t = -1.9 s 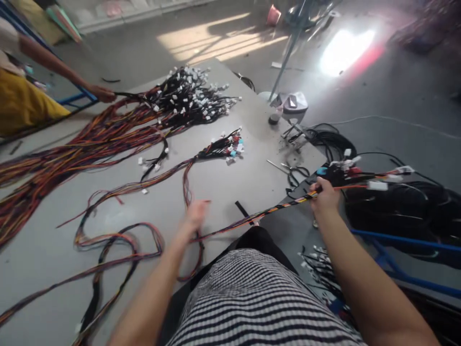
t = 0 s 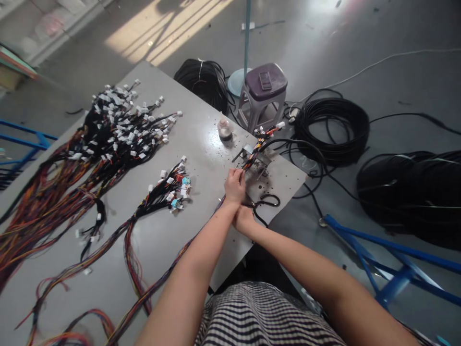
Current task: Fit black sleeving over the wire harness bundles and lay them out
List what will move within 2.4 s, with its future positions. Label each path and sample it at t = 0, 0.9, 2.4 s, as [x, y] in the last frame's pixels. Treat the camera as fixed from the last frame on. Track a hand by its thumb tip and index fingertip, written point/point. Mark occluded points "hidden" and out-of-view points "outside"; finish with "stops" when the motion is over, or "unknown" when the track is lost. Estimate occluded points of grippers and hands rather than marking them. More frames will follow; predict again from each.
left hand: [244, 173]/[246, 173] [246, 173]/[246, 169] [238, 164]/[242, 175]
right hand: [233, 211]/[230, 210] [278, 218]/[270, 218] unknown

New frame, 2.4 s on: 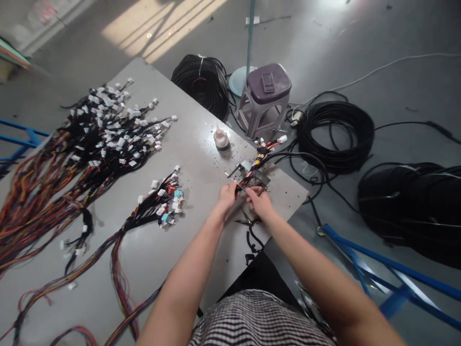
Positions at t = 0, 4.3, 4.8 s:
wire harness with white and blue connectors: [245, 178] hidden [239, 191]
long black sleeving: [282, 155] hidden [208, 233]

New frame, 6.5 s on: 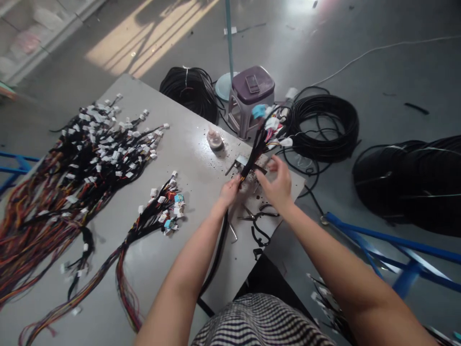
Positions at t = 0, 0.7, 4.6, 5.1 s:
wire harness with white and blue connectors: [241, 179] [232, 190] hidden hidden
wire harness with orange lead and white connectors: hidden hidden outside [224, 337]
black-handled scissors: [258, 222] [265, 224] [259, 211] [259, 211]
long black sleeving: [262, 170] [272, 149] stops
left hand: [239, 174]/[239, 190] [228, 177]/[238, 193] unknown
right hand: [257, 173]/[267, 165] [256, 220]/[260, 232] unknown

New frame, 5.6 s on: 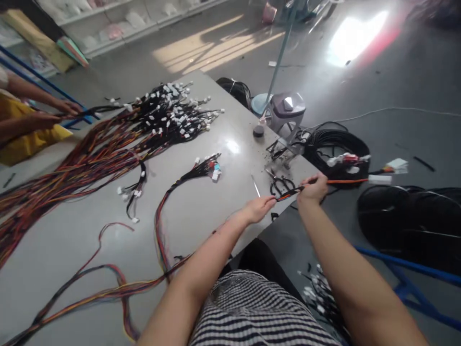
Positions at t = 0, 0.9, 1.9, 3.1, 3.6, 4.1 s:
wire harness with orange lead and white connectors: [287, 195] [278, 151] [277, 149] [278, 150] [276, 150] [276, 155]
silver hex key: [256, 186] [256, 186] [291, 174] [273, 169] stops
left hand: [266, 200]/[270, 203] [275, 158]/[274, 158] [275, 155]/[274, 157] [269, 146]/[274, 160] [264, 164]/[259, 173] [250, 184]/[247, 193]

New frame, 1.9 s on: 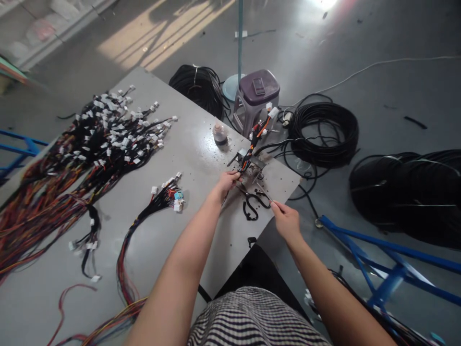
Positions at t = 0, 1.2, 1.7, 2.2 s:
silver hex key: [264, 193] [245, 186] stops
left hand: [242, 174]/[242, 176] [233, 164]/[242, 180] [229, 188]/[226, 201] [216, 218]/[215, 229]
right hand: [274, 205]/[270, 203] [256, 159]/[255, 155] [251, 154]/[256, 154] [259, 156]/[264, 152]

